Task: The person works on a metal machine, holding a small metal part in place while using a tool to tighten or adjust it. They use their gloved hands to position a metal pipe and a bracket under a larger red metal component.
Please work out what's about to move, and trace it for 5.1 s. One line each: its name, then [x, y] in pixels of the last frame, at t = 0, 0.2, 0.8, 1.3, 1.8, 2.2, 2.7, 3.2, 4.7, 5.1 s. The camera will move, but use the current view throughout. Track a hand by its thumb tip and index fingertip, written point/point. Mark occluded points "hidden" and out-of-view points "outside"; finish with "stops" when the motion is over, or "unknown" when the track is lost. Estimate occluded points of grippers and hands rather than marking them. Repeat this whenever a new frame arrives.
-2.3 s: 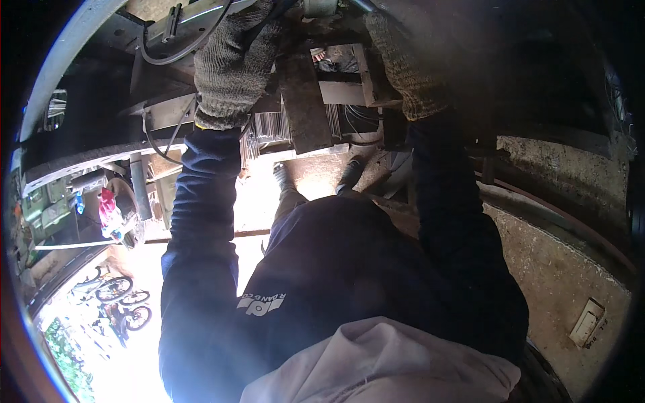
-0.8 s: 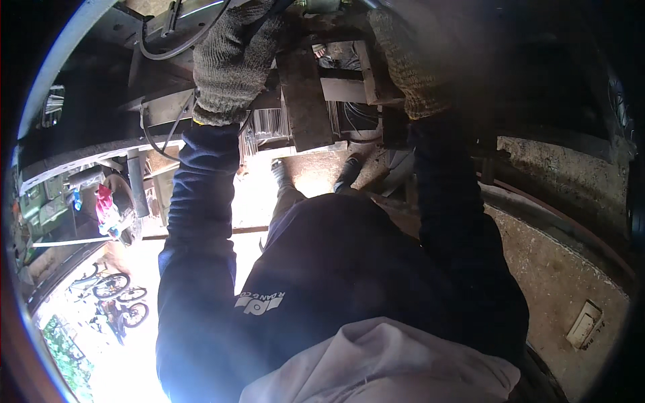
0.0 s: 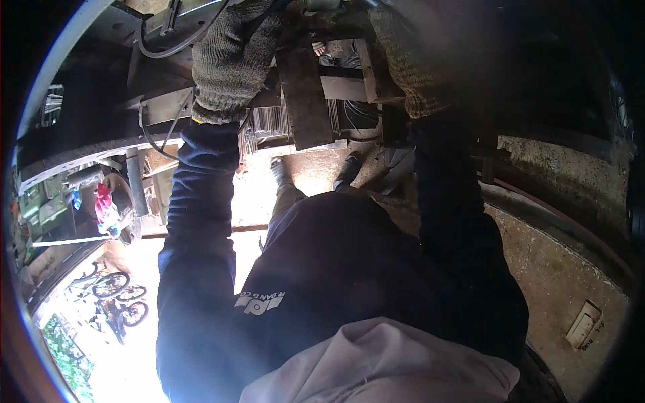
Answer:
left hand: [270, 24]/[269, 0] [270, 24]/outside [271, 23]/outside [271, 25]/[268, 2] [290, 11]/outside [284, 13]/[297, 0] [284, 13]/outside [286, 11]/outside [273, 22]/outside [280, 19]/outside

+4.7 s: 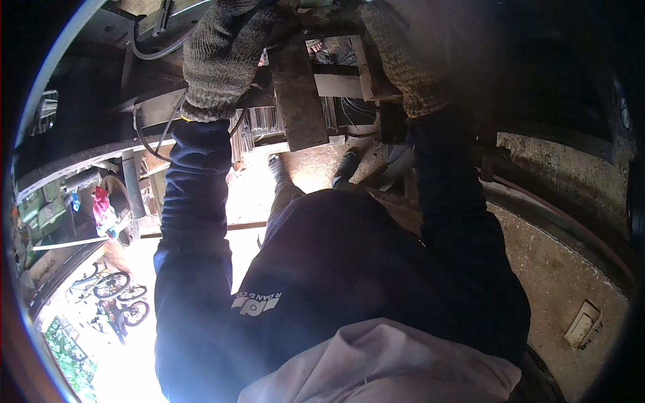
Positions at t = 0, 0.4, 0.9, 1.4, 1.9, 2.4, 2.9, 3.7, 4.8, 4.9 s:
left hand: [266, 20]/outside [273, 17]/outside [278, 9]/outside [274, 10]/outside [272, 11]/outside [279, 8]/outside [266, 15]/outside [271, 11]/outside stops

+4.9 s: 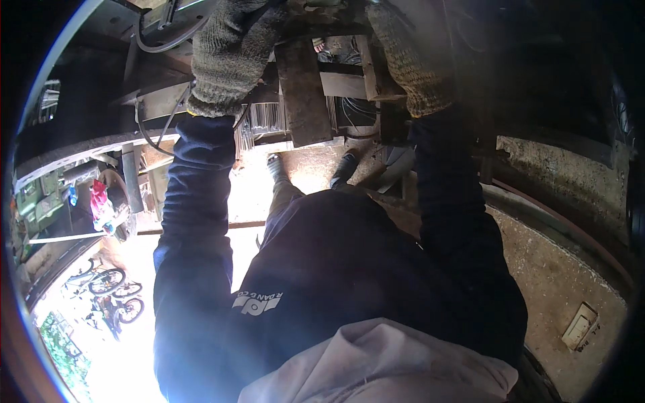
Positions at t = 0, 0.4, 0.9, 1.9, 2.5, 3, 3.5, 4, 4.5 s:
dark-handled metal wrench: hidden [272, 4] [278, 2] outside outside outside outside outside outside
left hand: [277, 8]/outside [286, 6]/outside [288, 9]/outside [286, 15]/outside [304, 23]/outside [301, 21]/outside [288, 17]/outside [268, 13]/outside [262, 16]/outside
right hand: [375, 9]/outside [374, 10]/outside [375, 21]/outside [373, 19]/outside [393, 23]/[402, 1] [389, 25]/outside [380, 25]/outside outside [383, 2]/outside

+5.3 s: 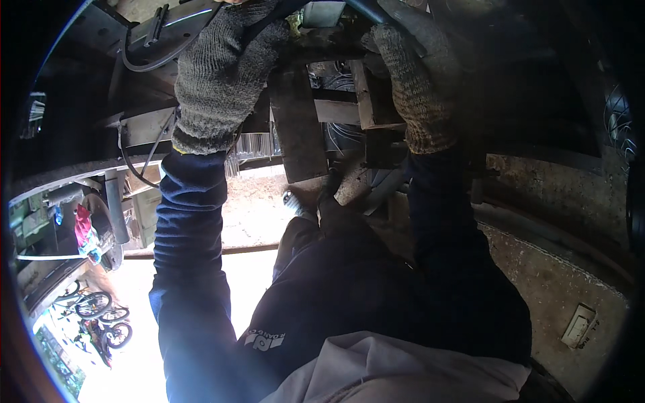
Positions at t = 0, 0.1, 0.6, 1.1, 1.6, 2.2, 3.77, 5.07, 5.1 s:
left hand: [271, 36]/[269, 10] [270, 33]/[268, 8] [274, 32]/[271, 3] [276, 36]/[273, 5] [278, 31]/[274, 2] [273, 40]/[262, 10] [275, 47]/[269, 24] [275, 53]/[265, 21] [274, 55]/[263, 20]
right hand: [390, 30]/[395, 6] [386, 30]/[390, 6] [387, 25]/[391, 1] [390, 22]/[389, 0] [387, 28]/[386, 3] [383, 38]/[391, 11] [367, 47]/[380, 18] stops

